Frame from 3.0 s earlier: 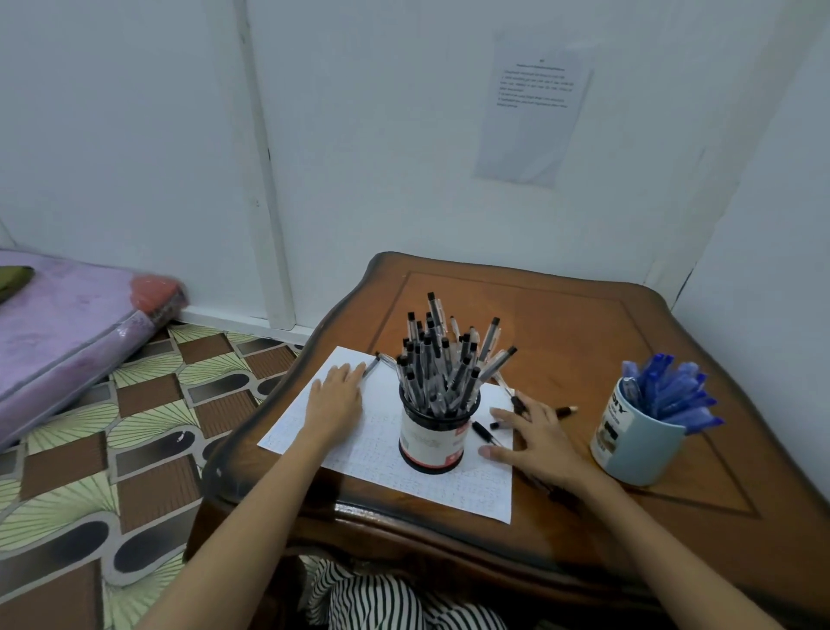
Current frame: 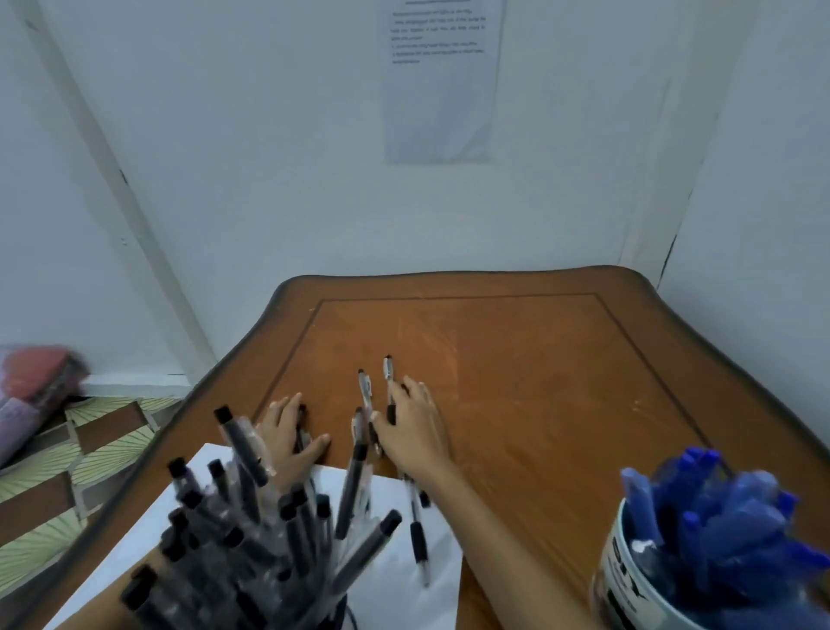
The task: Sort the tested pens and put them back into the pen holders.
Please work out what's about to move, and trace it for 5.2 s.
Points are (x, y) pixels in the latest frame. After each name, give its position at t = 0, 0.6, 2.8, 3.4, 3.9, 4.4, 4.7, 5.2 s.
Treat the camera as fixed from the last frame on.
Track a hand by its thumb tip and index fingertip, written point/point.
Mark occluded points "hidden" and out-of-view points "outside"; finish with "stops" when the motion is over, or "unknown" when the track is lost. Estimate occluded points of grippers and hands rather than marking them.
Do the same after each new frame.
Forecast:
bunch of black pens: (302, 435) (315, 420) (247, 413) (92, 380) (172, 509) (175, 537) (177, 546) (170, 567)
bunch of black pens: (384, 416) (390, 418) (460, 435) (224, 318) (236, 437) (246, 504) (212, 559) (231, 549)
left hand: (327, 434)/(295, 394) (331, 427)/(303, 380) (261, 413)/(271, 397) (116, 365)/(146, 287) (189, 480)/(188, 393) (144, 420)/(168, 374) (121, 417)/(179, 407) (132, 448)/(172, 455)
right hand: (374, 404)/(392, 371) (375, 414)/(392, 364) (439, 411)/(441, 421) (226, 299)/(241, 254) (239, 419)/(231, 371) (240, 418)/(218, 375) (223, 389)/(214, 379) (251, 402)/(241, 341)

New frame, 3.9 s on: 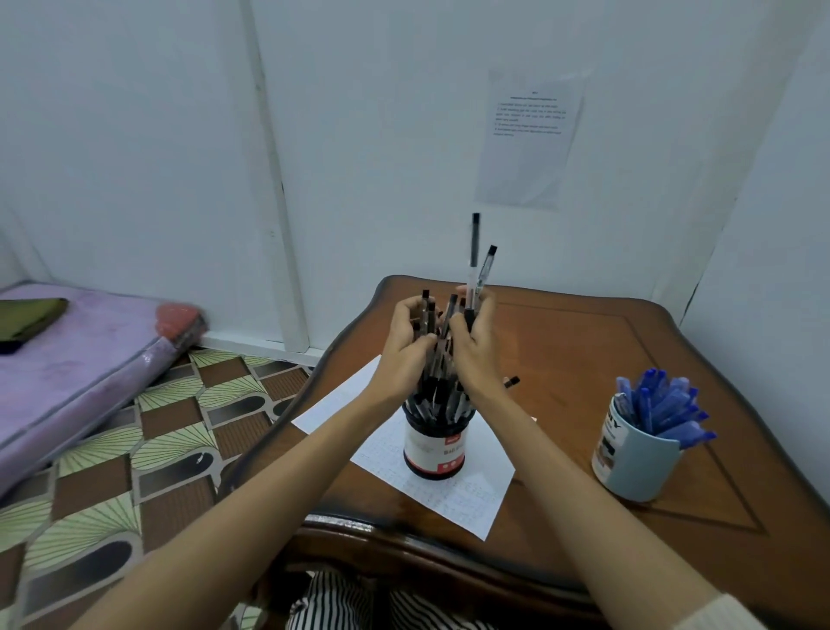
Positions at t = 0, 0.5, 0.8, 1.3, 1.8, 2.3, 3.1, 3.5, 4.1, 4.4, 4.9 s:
bunch of black pens: (467, 312) (463, 339) (455, 352) (456, 354) hidden hidden hidden hidden hidden hidden hidden
left hand: (429, 335)/(432, 301) (421, 306)/(431, 290) (413, 303)/(436, 303) (424, 312)/(433, 319) (437, 408)/(393, 347) (479, 412)/(401, 320) (480, 399)/(447, 333) (467, 368)/(443, 320) (547, 402)/(543, 359) (500, 352)/(527, 310) (492, 365)/(505, 335)
right hand: (454, 313)/(458, 292) (451, 314)/(450, 293) (456, 297)/(453, 293) (470, 302)/(454, 284) (535, 396)/(540, 344) (421, 458)/(449, 407) (437, 464)/(459, 402) (438, 467)/(458, 405) stops

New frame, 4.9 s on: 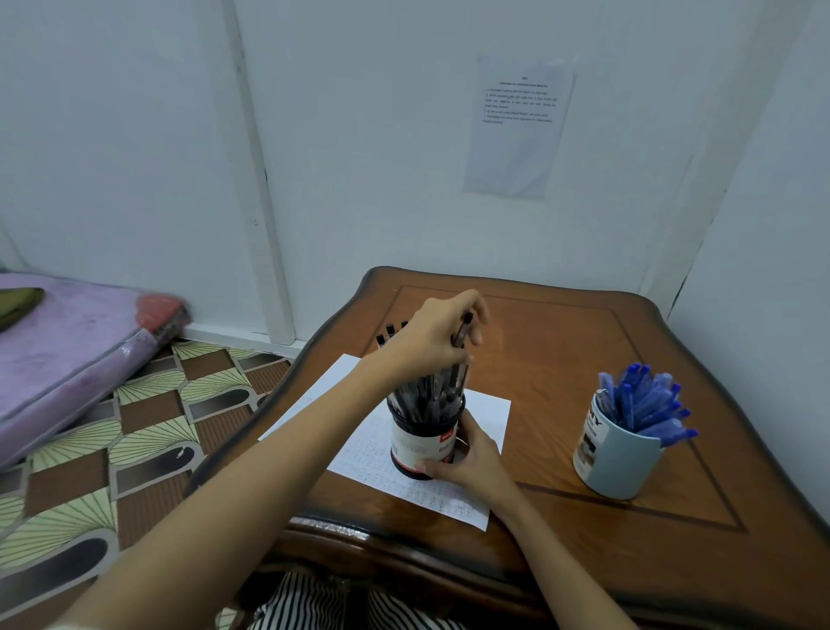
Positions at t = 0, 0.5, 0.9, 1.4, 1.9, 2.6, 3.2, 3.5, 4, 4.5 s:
left hand: (470, 360)/(484, 329) (493, 343)/(473, 359) (489, 434)/(484, 407) (470, 366)/(461, 363) (489, 391)/(473, 350) (470, 331)/(455, 333) (447, 268)/(477, 297) (441, 401)/(406, 329) (450, 384)/(408, 317) (454, 431)/(402, 334)

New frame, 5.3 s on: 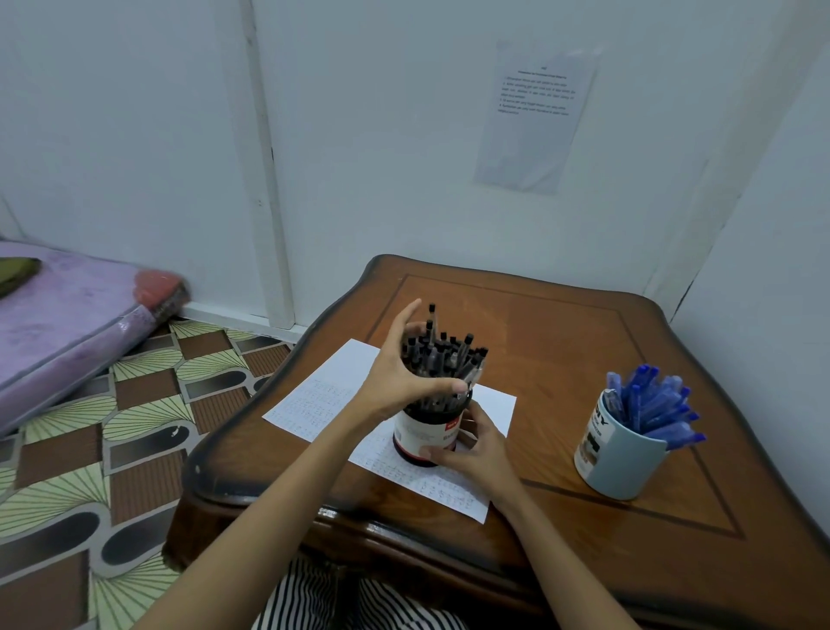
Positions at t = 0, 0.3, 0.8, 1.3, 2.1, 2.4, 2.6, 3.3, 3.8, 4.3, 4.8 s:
left hand: (475, 386)/(429, 299) (419, 297)/(430, 280) (487, 332)/(495, 327) (492, 319)/(506, 316) (500, 367)/(472, 366) (459, 319)/(433, 276) (480, 414)/(410, 313) (425, 300)/(443, 291) (423, 340)/(443, 297) (436, 303)/(460, 299) (460, 296)/(478, 329)

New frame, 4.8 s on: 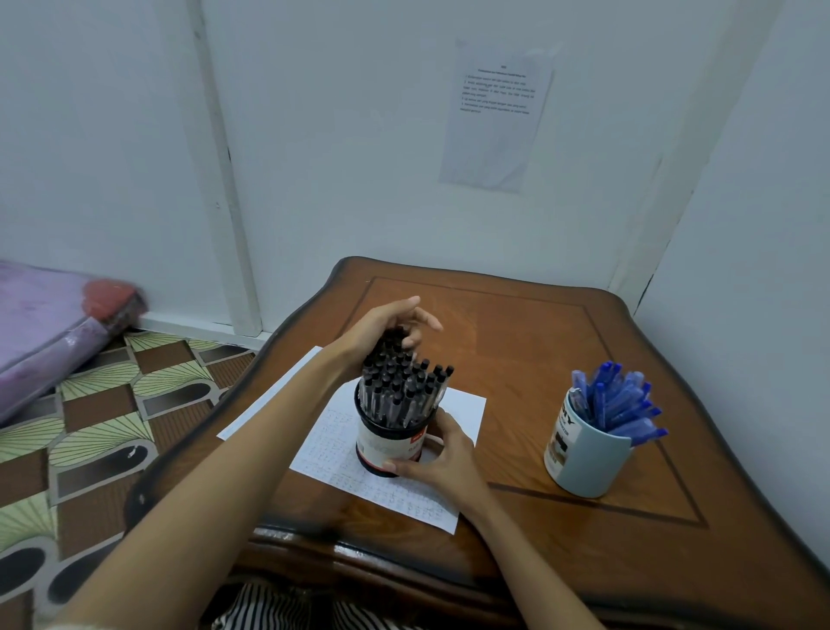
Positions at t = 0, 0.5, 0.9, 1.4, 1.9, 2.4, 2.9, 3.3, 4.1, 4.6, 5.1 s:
clear pen with black grip: hidden hidden hidden hidden hidden hidden hidden hidden (400, 358) (391, 342) (410, 363)
left hand: (422, 299)/(441, 332) (414, 306)/(447, 345) (398, 280)/(436, 314) (446, 330)/(427, 369) (405, 426)/(400, 356) (419, 419)/(396, 362) (404, 361)/(411, 353) (404, 370)/(415, 355) (414, 345)/(410, 346) (334, 319)/(334, 320) (429, 367)/(440, 341)

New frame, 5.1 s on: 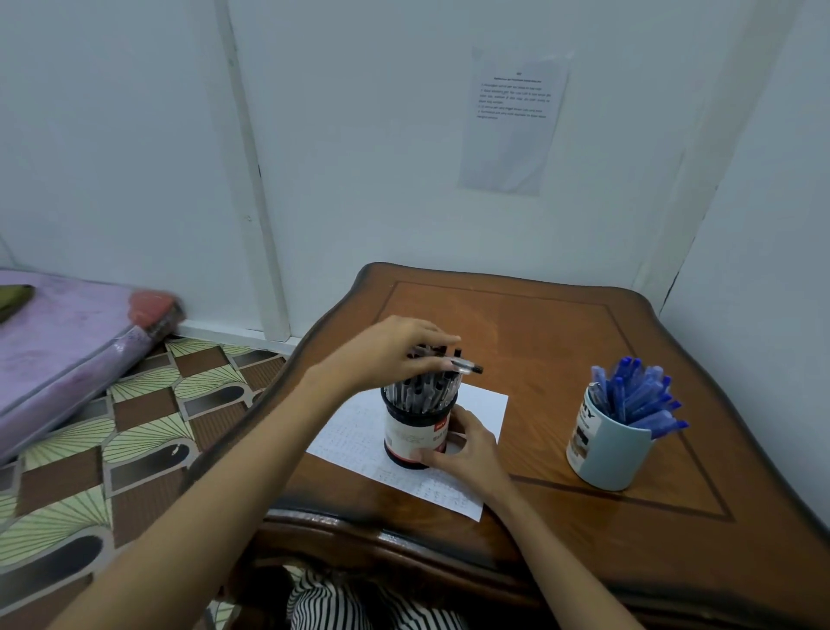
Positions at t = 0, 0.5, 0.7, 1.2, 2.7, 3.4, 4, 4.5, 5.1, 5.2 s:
black pen holder with red and white label: (416, 434) (416, 435) (417, 435) (417, 435) (417, 434) (417, 433) (417, 432) (417, 429) (437, 434) (447, 418)
light blue holder with blue pens: (608, 444) (608, 444) (608, 444) (608, 444) (608, 444) (608, 444) (608, 444) (608, 444) (603, 435) (594, 424)
clear pen with black grip: (434, 360) (421, 269) (430, 311) (433, 368) hidden hidden hidden hidden hidden hidden
left hand: (452, 363)/(462, 340) (421, 256)/(425, 186) (425, 303)/(452, 243) (426, 346)/(440, 332) (456, 389)/(435, 310) (437, 406)/(419, 368) (435, 435)/(414, 377) (431, 441)/(408, 388) (467, 449)/(434, 387) (465, 426)/(445, 371)
right hand: (411, 450)/(434, 400) (410, 452)/(433, 401) (410, 450)/(433, 399) (411, 449)/(436, 399) (409, 450)/(433, 398) (413, 456)/(433, 402) (510, 474)/(505, 439) (633, 507)/(631, 497) (577, 450)/(625, 412) (570, 438)/(614, 397)

